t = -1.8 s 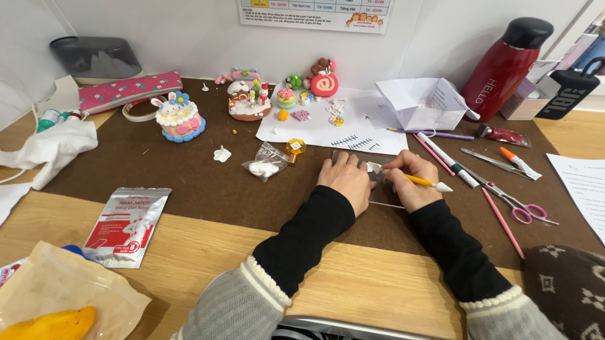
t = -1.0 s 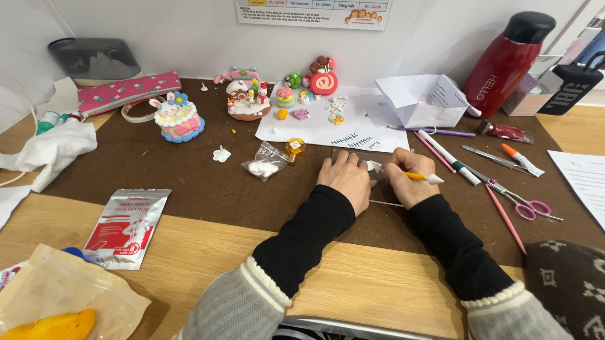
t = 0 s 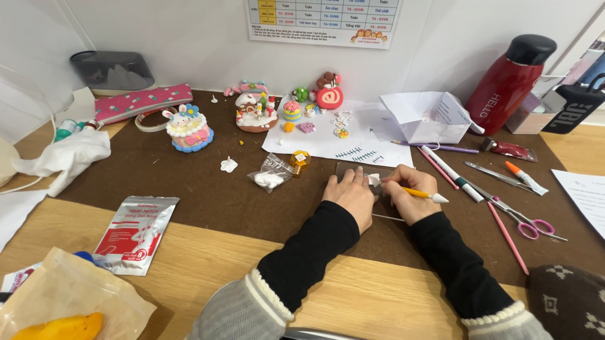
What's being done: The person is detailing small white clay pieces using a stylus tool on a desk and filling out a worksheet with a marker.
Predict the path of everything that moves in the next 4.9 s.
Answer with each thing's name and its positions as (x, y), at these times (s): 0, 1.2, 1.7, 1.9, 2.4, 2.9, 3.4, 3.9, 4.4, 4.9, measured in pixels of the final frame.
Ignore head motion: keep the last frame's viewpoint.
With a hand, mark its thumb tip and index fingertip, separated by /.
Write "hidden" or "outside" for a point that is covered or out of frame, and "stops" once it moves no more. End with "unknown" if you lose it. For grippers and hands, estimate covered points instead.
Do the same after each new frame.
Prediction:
yellow stylus with white tips: (413, 192) (419, 188) (432, 163) (426, 160) (430, 158) (446, 159) (423, 180) (416, 190) (409, 196) (414, 193)
small white clay piece: (373, 178) (373, 178) (383, 184) (385, 183) (381, 179) (374, 179) stops
left hand: (367, 203)/(365, 178) (373, 200)/(364, 178) (381, 187)/(371, 190) (384, 184)/(368, 191) (377, 185)/(365, 190) (356, 180)/(350, 180) (365, 192)/(359, 189) (367, 195)/(360, 193) (370, 194)/(366, 179) (370, 196)/(362, 183)
right hand: (386, 184)/(382, 186) (392, 182)/(387, 178) (399, 177)/(396, 171) (401, 170)/(396, 166) (403, 167)/(398, 162) (416, 161)/(410, 158) (392, 180)/(393, 182) (394, 183)/(388, 188) stops

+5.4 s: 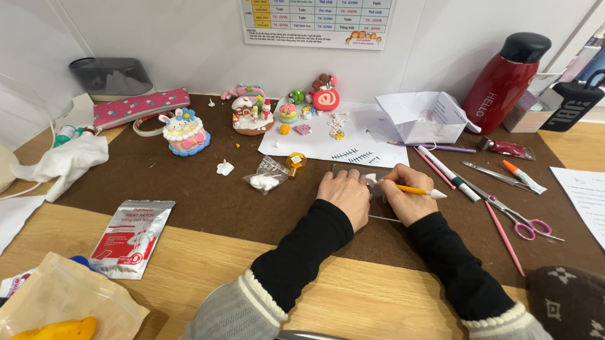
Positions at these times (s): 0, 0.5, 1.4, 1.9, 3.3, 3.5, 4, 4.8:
yellow stylus with white tips: (408, 189) (412, 185) (409, 191) (403, 195) (589, 176) (483, 149) (419, 172) (407, 189)
left hand: (365, 199)/(360, 183) (366, 202)/(357, 188) (365, 203)/(356, 191) (362, 203)/(357, 192) (362, 202)/(355, 199) (361, 205)/(356, 194) stops
right hand: (385, 182)/(381, 186) (385, 180)/(381, 185) (382, 183)/(378, 182) (383, 186)/(377, 188) (589, 162)/(548, 155) (447, 143)/(441, 147) (392, 172)/(389, 164) (382, 187)/(377, 182)

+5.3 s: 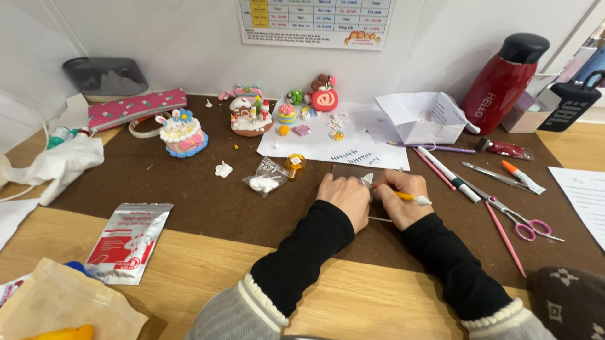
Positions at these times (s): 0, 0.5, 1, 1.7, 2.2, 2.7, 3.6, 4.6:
yellow stylus with white tips: (403, 195) (410, 193) (409, 193) (408, 193) (410, 194) (415, 190) (441, 174) (418, 180)
small white clay piece: (367, 178) (368, 179) (367, 178) (368, 179) (369, 179) (367, 180) (365, 182) (375, 167)
left hand: (365, 204)/(356, 198) (366, 205)/(356, 198) (365, 206)/(357, 204) (364, 205)/(356, 204) (363, 206)/(358, 205) (363, 206)/(356, 205) (364, 184)/(359, 178) (371, 163)/(375, 170)
right hand: (379, 187)/(373, 190) (381, 187)/(375, 188) (381, 187)/(375, 186) (380, 188)/(375, 185) (381, 188)/(376, 187) (387, 184)/(381, 179) (409, 165)/(403, 162) (381, 174)/(377, 177)

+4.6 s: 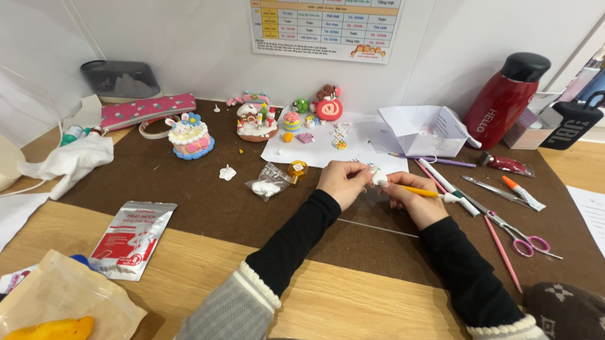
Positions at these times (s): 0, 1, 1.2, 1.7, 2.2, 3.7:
yellow stylus with white tips: (419, 191) (412, 193) (412, 195) (425, 182) (376, 202) (376, 202)
small white clay piece: (377, 177) (369, 186) (369, 188) (341, 193) (313, 198) (313, 198)
teal correction pen: (86, 131) (86, 131) (86, 131) hidden hidden outside
left hand: (373, 173)/(377, 179) (373, 197)/(371, 182) (374, 194)/(376, 184) (368, 183)/(343, 182) (130, 122)/(123, 123) (15, 59)/(16, 62)
right hand: (382, 184)/(379, 187) (383, 194)/(375, 187) (381, 196)/(375, 187) (399, 180)/(390, 170) (394, 192)/(391, 180) (383, 187)/(380, 178)

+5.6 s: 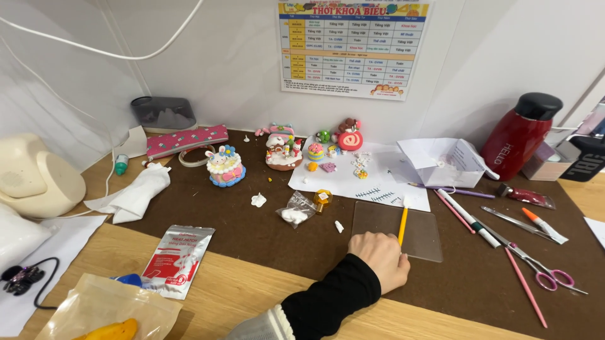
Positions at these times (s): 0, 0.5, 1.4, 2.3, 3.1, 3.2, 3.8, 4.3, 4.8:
yellow stylus with white tips: (402, 229) (370, 219) hidden hidden hidden hidden hidden hidden hidden
teal correction pen: hidden hidden (488, 224) (418, 201) stops
printed worksheet: (596, 232) (509, 228) (397, 224) (391, 216) stops
left hand: (403, 255)/(387, 256) (376, 247)/(366, 251) (386, 248)/(374, 221) (378, 233)/(365, 210) stops

